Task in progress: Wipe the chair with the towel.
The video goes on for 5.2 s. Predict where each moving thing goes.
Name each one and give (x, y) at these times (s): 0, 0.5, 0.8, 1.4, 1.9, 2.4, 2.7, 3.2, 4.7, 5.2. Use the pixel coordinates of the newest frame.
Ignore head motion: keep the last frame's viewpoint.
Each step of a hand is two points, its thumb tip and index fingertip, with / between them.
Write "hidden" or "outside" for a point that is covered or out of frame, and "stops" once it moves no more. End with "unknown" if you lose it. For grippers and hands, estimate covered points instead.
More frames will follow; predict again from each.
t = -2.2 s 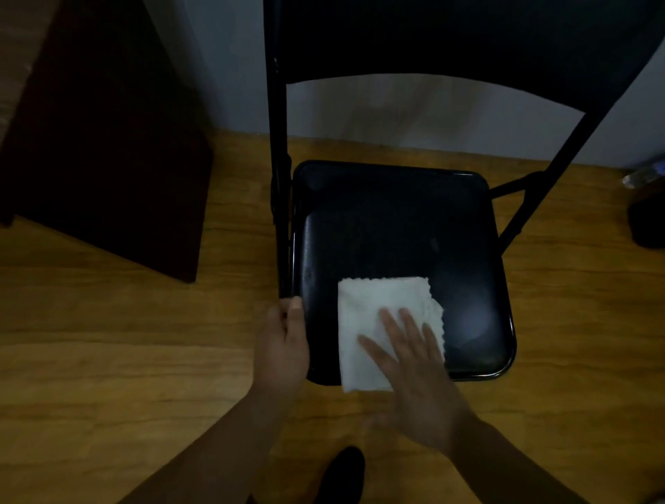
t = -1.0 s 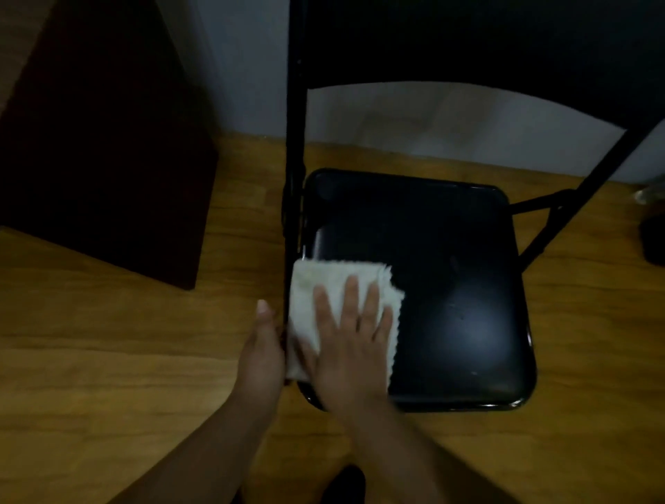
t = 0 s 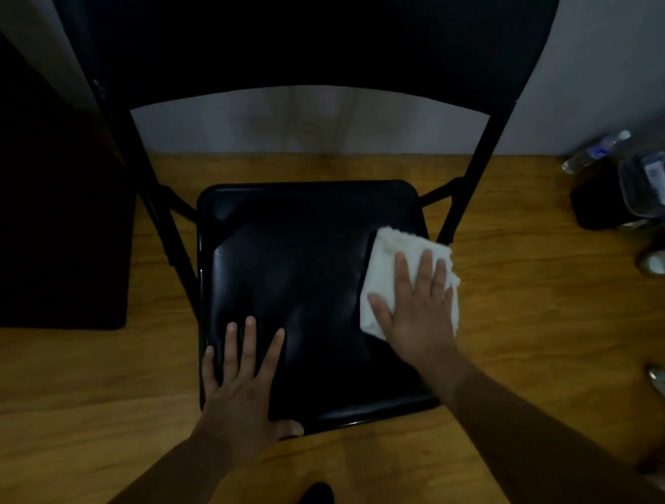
white towel: (409, 285) (367, 258) (389, 328) (319, 298) (284, 204) (390, 231) (248, 214) (399, 258) (280, 421) (354, 386)
left hand: (309, 424)/(274, 325) (306, 421)/(274, 325) (306, 423)/(274, 325) (306, 422)/(278, 327) (303, 422)/(274, 325) (304, 419)/(273, 325) (303, 416)/(272, 325) (304, 419)/(272, 326) (231, 415)/(222, 387) (308, 319)/(331, 299)
right hand: (375, 292)/(405, 256) (333, 273)/(349, 231) (358, 352)/(369, 299) (294, 328)/(301, 276) (245, 216)/(269, 179) (357, 245)/(384, 214) (210, 235)/(215, 188) (374, 278)/(389, 236) (266, 467)/(241, 402) (415, 472)/(420, 319)

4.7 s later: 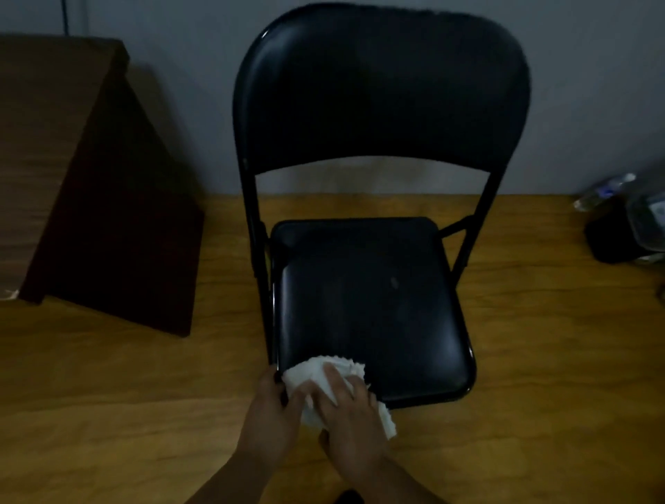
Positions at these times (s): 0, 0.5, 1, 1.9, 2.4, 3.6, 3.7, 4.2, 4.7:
white towel: (336, 394) (404, 329) (387, 139) (378, 15) (352, 11) (363, 15) (327, 10) (504, 40) (368, 22)
left hand: (304, 383)/(294, 366) (378, 292)/(387, 286) (338, 70)/(336, 69) (307, 63)/(288, 37) (299, 72)/(287, 42) (299, 64)/(283, 38) (293, 70)/(287, 49) (310, 52)/(284, 33) (301, 82)/(285, 46)
right hand: (324, 431)/(305, 380) (437, 342)/(440, 303) (461, 131)/(456, 159) (366, 48)/outside (334, 21)/outside (354, 45)/outside (299, 28)/outside (503, 63)/(495, 60) (360, 56)/(336, 3)

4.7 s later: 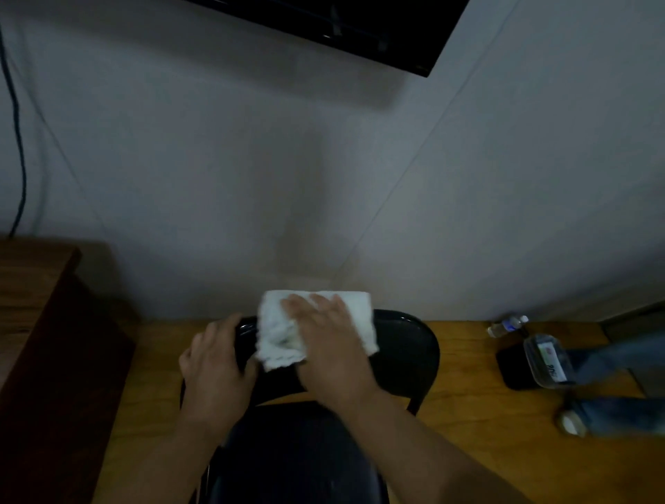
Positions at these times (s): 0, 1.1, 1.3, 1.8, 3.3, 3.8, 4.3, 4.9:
white towel: (315, 326) (315, 358) (334, 353) (510, 351) (209, 368) hidden hidden (326, 306)
left hand: (253, 356)/(242, 321) (303, 338)/(303, 324) (335, 344)/(339, 324) (392, 326)/(390, 336) (93, 426)/(107, 421) unknown
right hand: (305, 357)/(290, 306) (348, 338)/(403, 294) (276, 484)/(345, 344) (531, 358)/(519, 363) (197, 434)/(160, 395) unknown

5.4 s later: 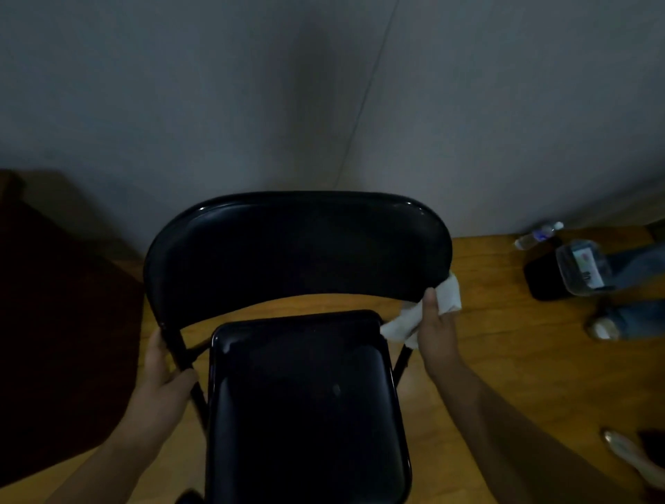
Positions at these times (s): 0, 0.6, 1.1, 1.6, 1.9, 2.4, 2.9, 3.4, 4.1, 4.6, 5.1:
white towel: (426, 312) (418, 205) (198, 219) (427, 239) (212, 278) (439, 286) (192, 313) (161, 347) (353, 196) (82, 393) hidden
left hand: (198, 366)/(178, 316) (178, 320)/(149, 271) (171, 314)/(163, 257) (150, 316)/(122, 258) (87, 278)/(142, 265) (74, 281)/(129, 267) (65, 277)/(136, 272) (41, 283)/(116, 267) (78, 279)/(147, 268) (29, 371)/(116, 355) unknown
right hand: (427, 290)/(424, 297) (374, 217)/(393, 174) (164, 289)/(147, 234) (411, 234)/(451, 218) (176, 342)/(166, 279) (415, 273)/(456, 274) (173, 377)/(143, 329) (192, 331)/(196, 291) (291, 225)/(311, 177) outside unknown

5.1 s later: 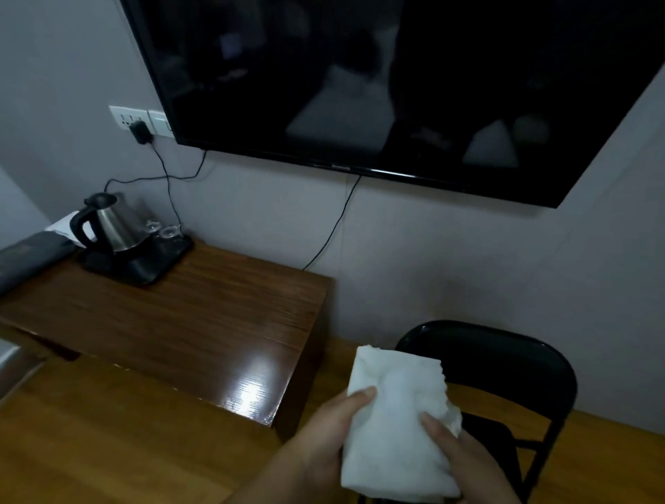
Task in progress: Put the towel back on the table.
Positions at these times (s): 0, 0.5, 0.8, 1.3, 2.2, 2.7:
white towel: (399, 424) (171, 378) (50, 336) outside outside (43, 280)
left hand: (379, 397)/(389, 395) (124, 404)/(158, 366) outside/(32, 320) outside outside (16, 285)/(35, 275)
right hand: (414, 422)/(412, 409) (180, 374)/(212, 357) (77, 320)/(112, 311) (19, 226)/(32, 217) outside/(17, 246) (41, 291)/(52, 283)

